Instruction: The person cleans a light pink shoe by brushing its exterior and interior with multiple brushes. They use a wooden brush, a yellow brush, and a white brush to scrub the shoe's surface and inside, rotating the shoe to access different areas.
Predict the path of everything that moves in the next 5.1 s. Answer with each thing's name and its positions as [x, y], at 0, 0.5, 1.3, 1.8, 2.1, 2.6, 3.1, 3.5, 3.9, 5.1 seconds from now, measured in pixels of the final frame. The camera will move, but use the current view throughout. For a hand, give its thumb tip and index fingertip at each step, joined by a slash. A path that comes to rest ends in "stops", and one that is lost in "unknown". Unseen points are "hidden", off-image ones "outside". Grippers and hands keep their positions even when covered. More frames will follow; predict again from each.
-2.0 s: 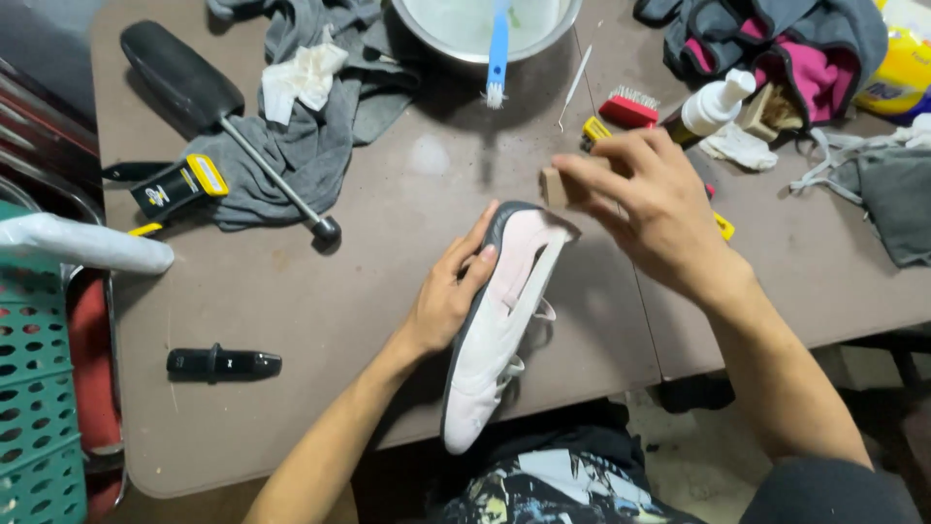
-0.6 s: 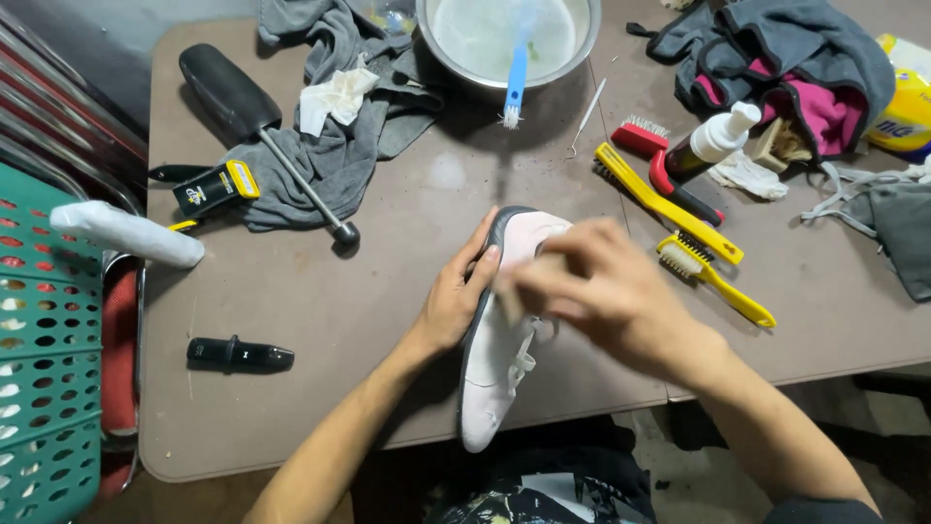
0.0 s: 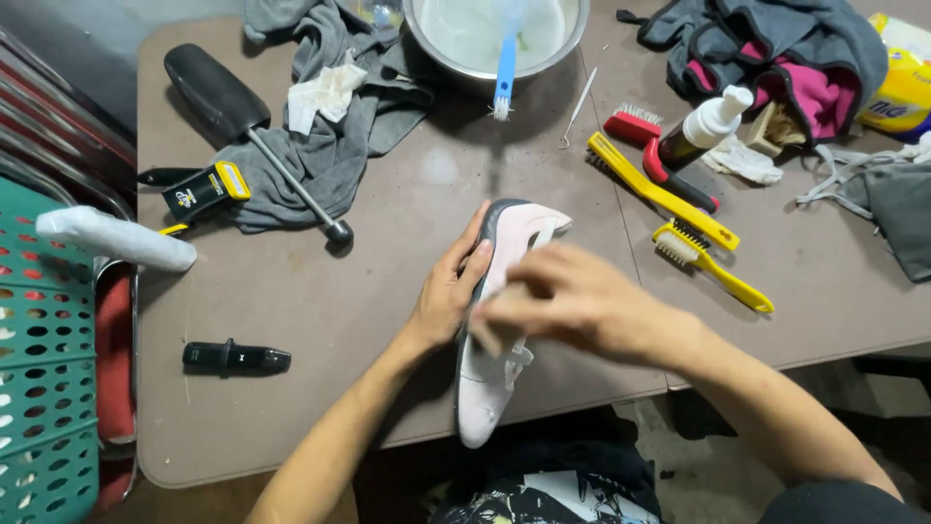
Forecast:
light pink shoe: [498, 327] [503, 315] [499, 326] [500, 317] [495, 317] [470, 312] [466, 318] [465, 311] [459, 305] [470, 303]
wooden bristle brush: [499, 320] [535, 229] [524, 232] [585, 165] [571, 185] [569, 200] [549, 226] [528, 258] [507, 284] [534, 201]
left hand: [488, 237]/[489, 195] [491, 237]/[490, 195] [489, 241]/[492, 197] [478, 239]/[492, 201] [471, 238]/[498, 198] [459, 226]/[514, 235] [462, 231]/[518, 241] [458, 221]/[515, 232] [449, 228]/[508, 241] [438, 204]/[486, 207]
right hand: [518, 316]/[490, 302] [556, 251]/[531, 228] [540, 242]/[512, 208] [592, 191]/[581, 140] [576, 201]/[569, 154] [569, 224]/[578, 164] [556, 239]/[563, 185] [546, 272]/[538, 227] [536, 280]/[516, 244] [544, 222]/[553, 166]

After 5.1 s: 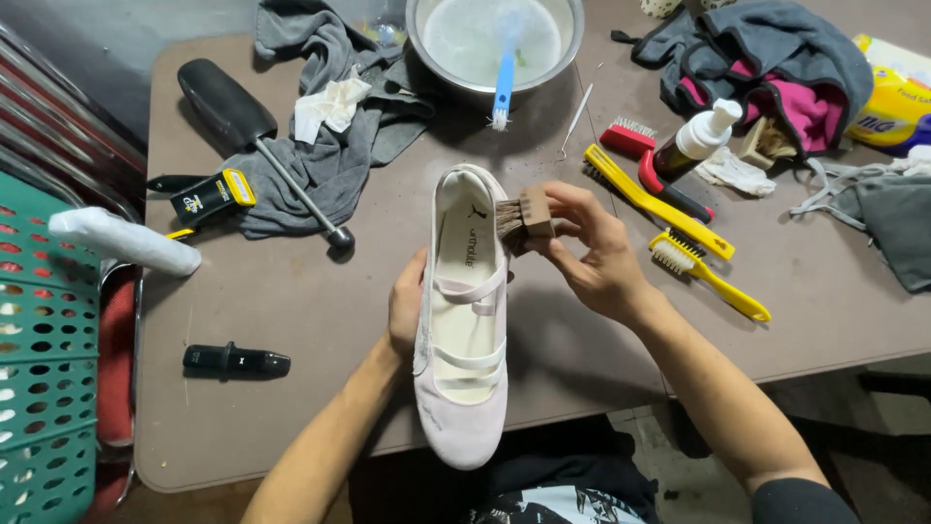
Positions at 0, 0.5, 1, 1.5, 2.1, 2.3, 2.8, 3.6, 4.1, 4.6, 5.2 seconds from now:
light pink shoe: [465, 316] [475, 327] [501, 337] [506, 343] [485, 348] [493, 310] [464, 278] [427, 253] [449, 262] [445, 258] [462, 242]
wooden bristle brush: [527, 217] [549, 196] [569, 209] [528, 191] [487, 247] [463, 400] [473, 335] [562, 303] [681, 302] [716, 314] [720, 307]
left hand: [434, 220]/[480, 223] [452, 250]/[488, 241] [480, 266]/[509, 231] [496, 275]/[513, 241] [478, 266]/[488, 229] [464, 256]/[472, 216] [399, 235]/[404, 211] [348, 219]/[380, 211] [383, 221]/[406, 213] [384, 253]/[358, 238] [407, 254]/[371, 221]
right hand: [537, 237]/[544, 183] [549, 210]/[551, 177] [573, 198]/[550, 165] [532, 217]/[508, 180] [506, 274]/[489, 222] [487, 411]/[471, 359] [493, 385]/[490, 333] [571, 329]/[566, 287] [667, 319]/[728, 285] [696, 328]/[738, 303] [717, 287]/[718, 276]

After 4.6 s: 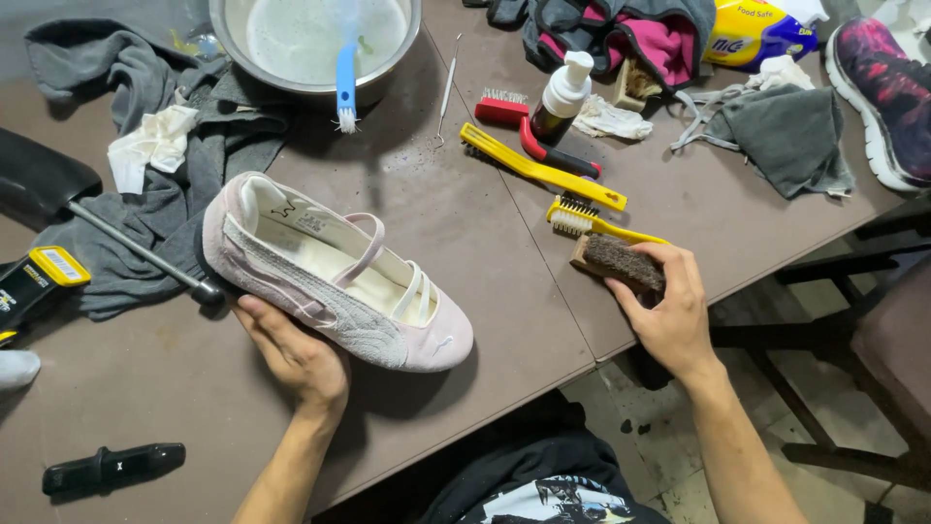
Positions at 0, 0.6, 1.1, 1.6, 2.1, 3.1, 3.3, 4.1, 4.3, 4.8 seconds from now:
light pink shoe: [332, 277] [337, 258] [339, 268] [351, 335] [362, 352] [402, 350] stops
short yellow brush: [599, 224] [597, 219] [641, 195] [530, 255] [526, 240] [505, 253] [501, 263] [508, 280] [511, 275] [525, 271]
left hand: [251, 293]/[223, 281] [268, 292]/[223, 261] [289, 303]/[187, 254] [329, 388]/[195, 352] [350, 414]/[210, 381] [373, 429]/[242, 376] [372, 431]/[242, 375] [377, 431]/[246, 394] [376, 434]/[248, 396] [380, 434]/[252, 389]
right hand: [607, 280]/[639, 247] [619, 234]/[618, 222] [651, 225]/[621, 218] [549, 278]/[526, 253] [534, 269]/[536, 217] [530, 274]/[521, 230] [526, 285]/[519, 243] [526, 297]/[523, 250] [531, 292]/[530, 244] [543, 293]/[534, 257]

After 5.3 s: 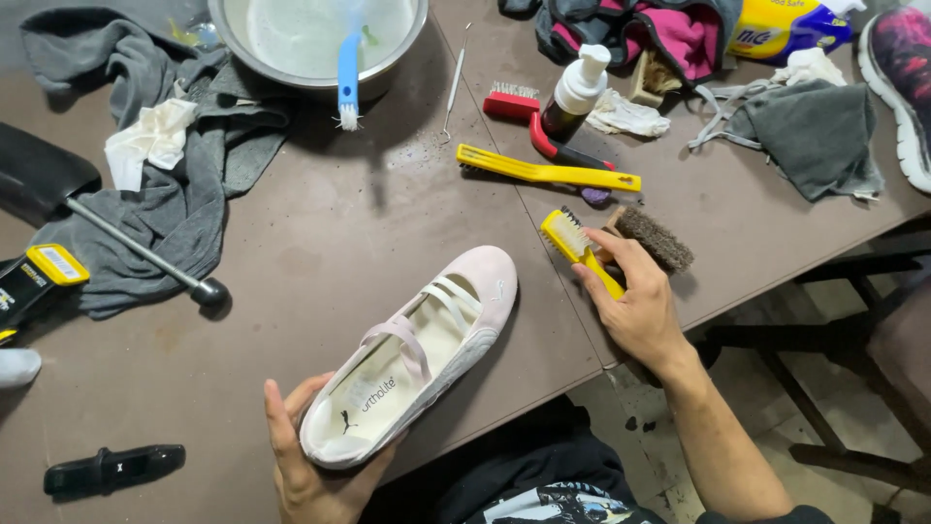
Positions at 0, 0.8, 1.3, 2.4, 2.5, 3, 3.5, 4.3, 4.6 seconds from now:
short yellow brush: [583, 253] [559, 254] [572, 254] [572, 254] [571, 251] [572, 254] [574, 252] [567, 232] [567, 232]
white brush with black handle: outside outside outside outside outside outside outside [542, 329] [551, 316]
black shoe tree with metal rod: [70, 202] [70, 202] [116, 257] [102, 192] [97, 197] stops
gray towel: [163, 196] [163, 196] [152, 162] [178, 197] stops
crumpled white wipe: [148, 140] [148, 140] [117, 117] [159, 138] stops
left hand: [400, 431]/[266, 384] [204, 243]/[113, 203] [85, 175]/[83, 178] [126, 234]/[121, 191] [120, 226]/[116, 191] [73, 273]/[34, 215] outside [504, 392]/[524, 334] [511, 382]/[528, 331]
right hand: [578, 270]/[587, 232] [558, 275]/[561, 241] [569, 273]/[573, 238] [571, 273]/[575, 237] [570, 272]/[575, 237] [571, 272]/[575, 236] [574, 272]/[578, 236] [574, 275]/[521, 301] [594, 237]/[555, 295]

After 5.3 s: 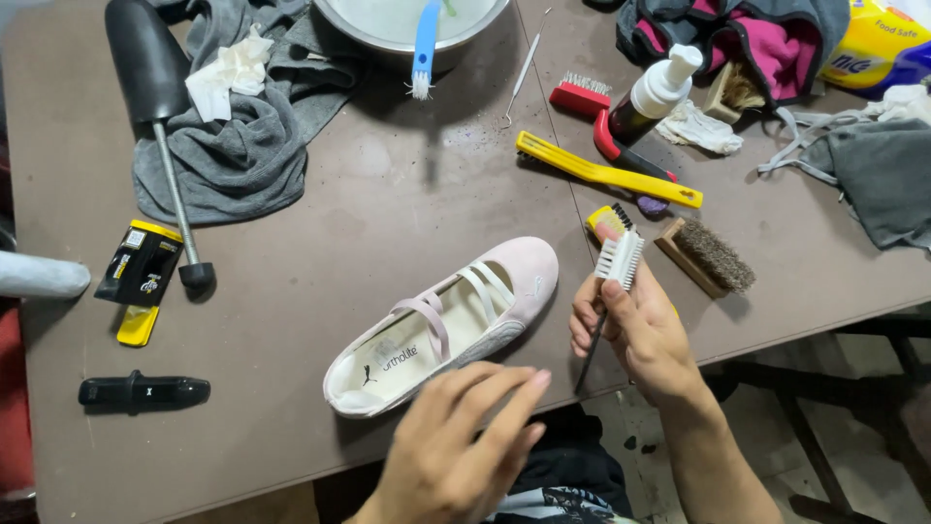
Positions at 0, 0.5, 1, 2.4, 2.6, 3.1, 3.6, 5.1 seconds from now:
light pink shoe: [441, 326] [434, 327] [435, 328] [462, 323] [465, 324] [444, 339] [417, 356] [407, 356]
white brush with black handle: [610, 288] [548, 262] [537, 262] [582, 233] [551, 232] [540, 225] [472, 296] [471, 320]
left hand: [536, 419]/[532, 368] [398, 397]/[303, 329] [395, 387]/[311, 330] [428, 386]/[491, 337] [448, 403]/[463, 369] [478, 330]/[467, 306] [444, 330]/[455, 307] [390, 278]/[413, 311]
right hand: [608, 283]/[596, 224] [553, 279]/[543, 231] [539, 288]/[538, 238] [574, 263]/[574, 218] [546, 259]/[543, 213] [531, 259]/[525, 212] [491, 316]/[464, 273] [498, 335]/[480, 304]

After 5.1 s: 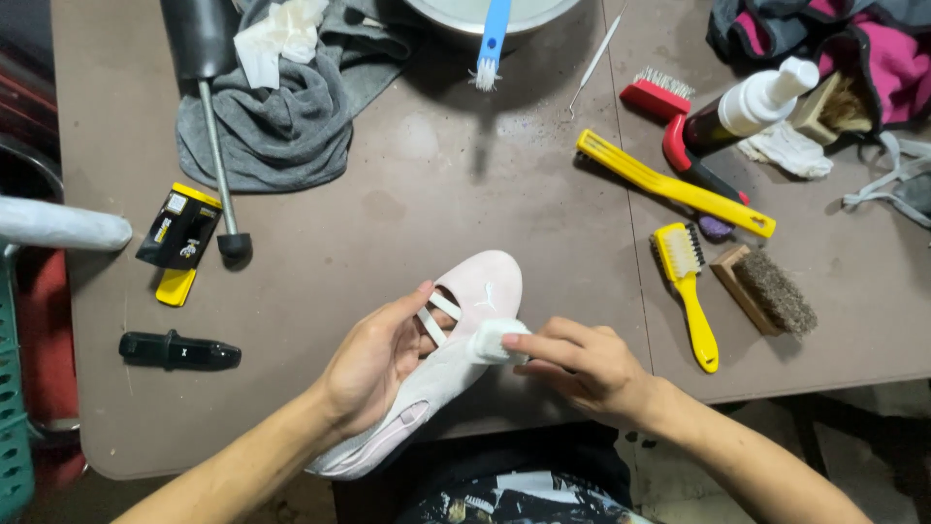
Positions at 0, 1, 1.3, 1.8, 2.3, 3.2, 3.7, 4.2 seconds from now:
light pink shoe: [436, 364] [447, 404] [447, 399] [433, 398] [439, 419] [465, 397] [483, 399] [482, 402]
short yellow brush: [687, 290] [687, 290] [687, 290] [687, 290] [687, 290] [709, 267] [686, 328] [654, 335]
white brush with black handle: [509, 344] [544, 292] [506, 404] [533, 298] [546, 309] [661, 296] stops
left hand: [430, 288]/[449, 325] [415, 336]/[472, 318] [407, 338]/[472, 327] [395, 338]/[444, 344] [404, 345]/[459, 338] [433, 336]/[455, 345] [452, 341]/[492, 332] [452, 341]/[481, 340]
right hand: [533, 358]/[520, 327] [557, 324]/[543, 311] [534, 381]/[497, 382] [561, 310]/[535, 302] [554, 323]/[545, 307] [709, 300]/[726, 249] [721, 303]/[652, 298] [688, 342]/[633, 273]

